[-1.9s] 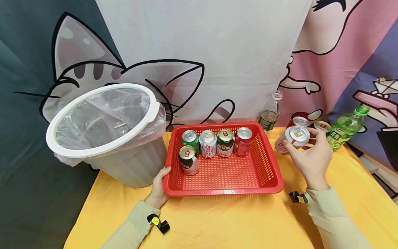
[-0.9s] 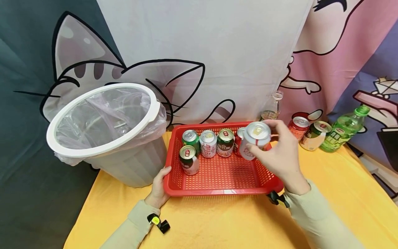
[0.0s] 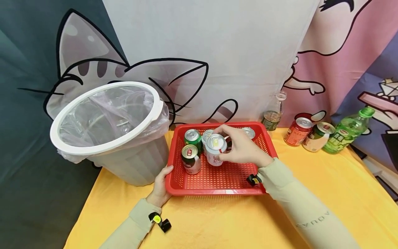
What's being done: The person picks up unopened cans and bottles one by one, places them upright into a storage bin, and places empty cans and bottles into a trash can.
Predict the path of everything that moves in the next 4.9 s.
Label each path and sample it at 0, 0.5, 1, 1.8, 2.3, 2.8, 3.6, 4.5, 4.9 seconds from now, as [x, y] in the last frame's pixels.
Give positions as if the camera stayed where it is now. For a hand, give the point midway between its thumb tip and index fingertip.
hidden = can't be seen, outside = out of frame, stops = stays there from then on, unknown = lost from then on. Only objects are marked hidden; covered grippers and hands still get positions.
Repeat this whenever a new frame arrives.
white can with red lettering: [215, 150] [212, 158] stops
right hand: [215, 146] [211, 155] [209, 159] [208, 157] [207, 156] [210, 155] [237, 144] [274, 132] [281, 125]

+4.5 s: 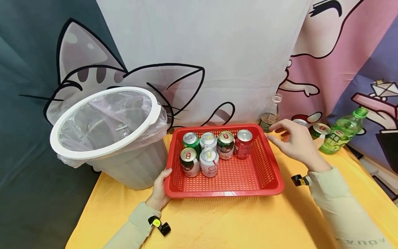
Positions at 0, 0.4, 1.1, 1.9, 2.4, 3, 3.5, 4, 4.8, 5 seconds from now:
clear plastic bottle with green label: [269, 118] [269, 118] [269, 118] [269, 118] [269, 118] [270, 119] [270, 119] [279, 113] [232, 88] [211, 80]
left hand: [173, 166] [173, 166] [168, 169] [116, 175] [76, 155] [33, 144] [51, 139] [59, 137] stops
right hand: [270, 133] [277, 126] [282, 108] [278, 102] [276, 102] [274, 103] [276, 104] [289, 95] [263, 68] [248, 64]

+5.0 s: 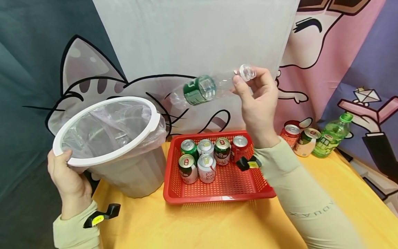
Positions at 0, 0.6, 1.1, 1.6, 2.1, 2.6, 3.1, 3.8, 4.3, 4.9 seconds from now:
clear plastic bottle with green label: [206, 88] [140, 108] hidden hidden hidden hidden hidden hidden hidden hidden
right hand: [239, 74] [167, 95] [125, 122] [152, 120] [195, 117] [244, 126] [279, 139] [317, 140] [340, 133] [340, 123]

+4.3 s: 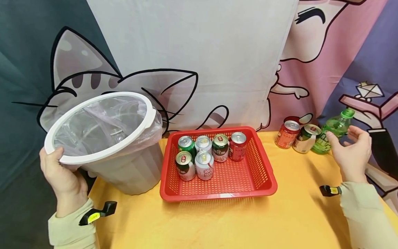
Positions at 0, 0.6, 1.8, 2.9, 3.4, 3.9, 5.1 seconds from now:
green plastic tea bottle: [331, 132] [331, 132] [335, 136] [326, 134] [268, 121] [215, 94] [114, 125]
right hand: [341, 130] [341, 119] [346, 127] [332, 119] [284, 105] [232, 77] [111, 115]

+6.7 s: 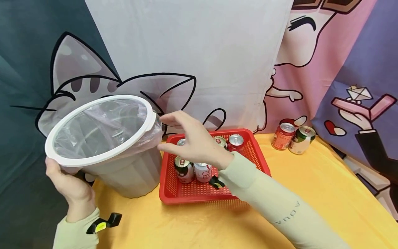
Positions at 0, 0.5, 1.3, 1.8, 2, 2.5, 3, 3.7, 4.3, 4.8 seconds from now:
left hand: [54, 152] [115, 187] [167, 177] stops
right hand: [159, 133] [212, 134] [295, 131] [314, 131] [314, 134] [307, 138] [307, 139] stops

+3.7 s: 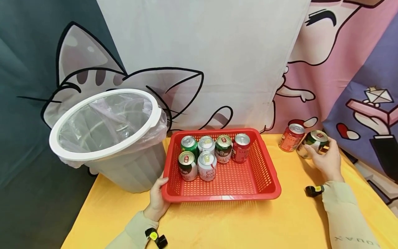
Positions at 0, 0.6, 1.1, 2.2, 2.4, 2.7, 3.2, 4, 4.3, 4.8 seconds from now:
dark green and pale pink can: [312, 145] [313, 146] [313, 147] [303, 145] [294, 144] [272, 145] [243, 145] [228, 156] [226, 159] [224, 163]
right hand: [318, 142] [318, 144] [317, 144] [307, 142] [297, 140] [274, 140] [244, 142] [228, 153] [226, 157] [223, 160]

